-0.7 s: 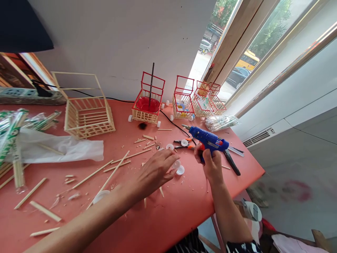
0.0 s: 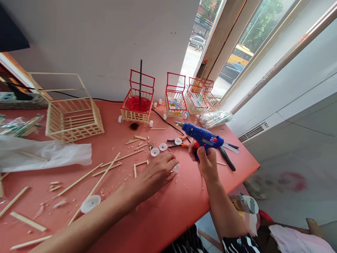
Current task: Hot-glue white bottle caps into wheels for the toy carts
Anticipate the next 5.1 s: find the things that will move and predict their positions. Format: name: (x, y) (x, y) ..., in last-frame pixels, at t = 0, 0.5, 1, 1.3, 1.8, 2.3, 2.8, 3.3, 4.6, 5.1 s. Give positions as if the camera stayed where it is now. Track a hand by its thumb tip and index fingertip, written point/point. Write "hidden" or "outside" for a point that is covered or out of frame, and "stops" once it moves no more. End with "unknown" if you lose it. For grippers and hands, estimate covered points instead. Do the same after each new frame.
blue hot glue gun: (202, 136) (204, 136) (204, 137) (204, 138) (204, 136) (203, 137) (203, 137) (195, 135) (191, 139) (185, 144)
small white bottle cap: (176, 167) (166, 149) (162, 146) (162, 146) (171, 160) (176, 167) stops
small white bottle cap: (155, 152) (155, 152) (155, 152) (155, 152) (155, 152) (155, 152) (155, 152) (155, 152) (155, 148) (149, 138)
left hand: (173, 169)/(176, 168) (167, 148)/(169, 150) (163, 144)/(164, 143) (161, 143)/(164, 145) (172, 162)/(175, 157) (174, 169)/(177, 167) (172, 168)/(178, 159) (157, 143)/(154, 141) (158, 149)/(156, 148) (147, 137)/(154, 134)
right hand: (200, 145)/(189, 151) (202, 144)/(191, 148) (202, 145)/(191, 149) (202, 145)/(191, 148) (202, 146)/(191, 148) (201, 146)/(191, 149) (201, 146)/(190, 149) (196, 143)/(186, 150) (189, 147)/(182, 151) (185, 152)/(181, 159)

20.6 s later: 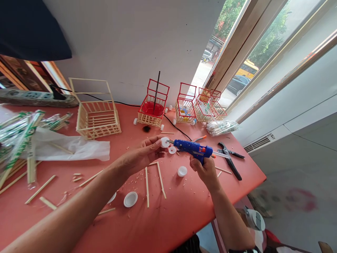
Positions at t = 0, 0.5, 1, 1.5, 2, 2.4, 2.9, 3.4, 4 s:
blue hot glue gun: (196, 147) (201, 145) (202, 145) (193, 148) stops
small white bottle cap: (165, 142) (161, 138) (159, 136) (161, 139) stops
left hand: (162, 141)/(168, 139) (159, 136)/(164, 138) (157, 135)/(163, 136) (159, 138)/(165, 139) stops

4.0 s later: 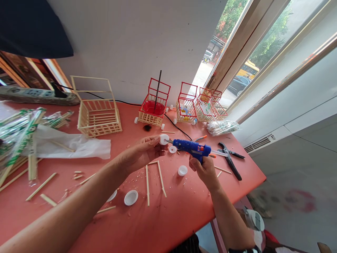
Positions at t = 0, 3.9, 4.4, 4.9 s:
blue hot glue gun: (192, 148) (194, 148) (201, 146) (202, 145)
right hand: (190, 156)/(194, 167) (191, 156)/(190, 163) (197, 154)/(199, 165) (200, 153)/(200, 164)

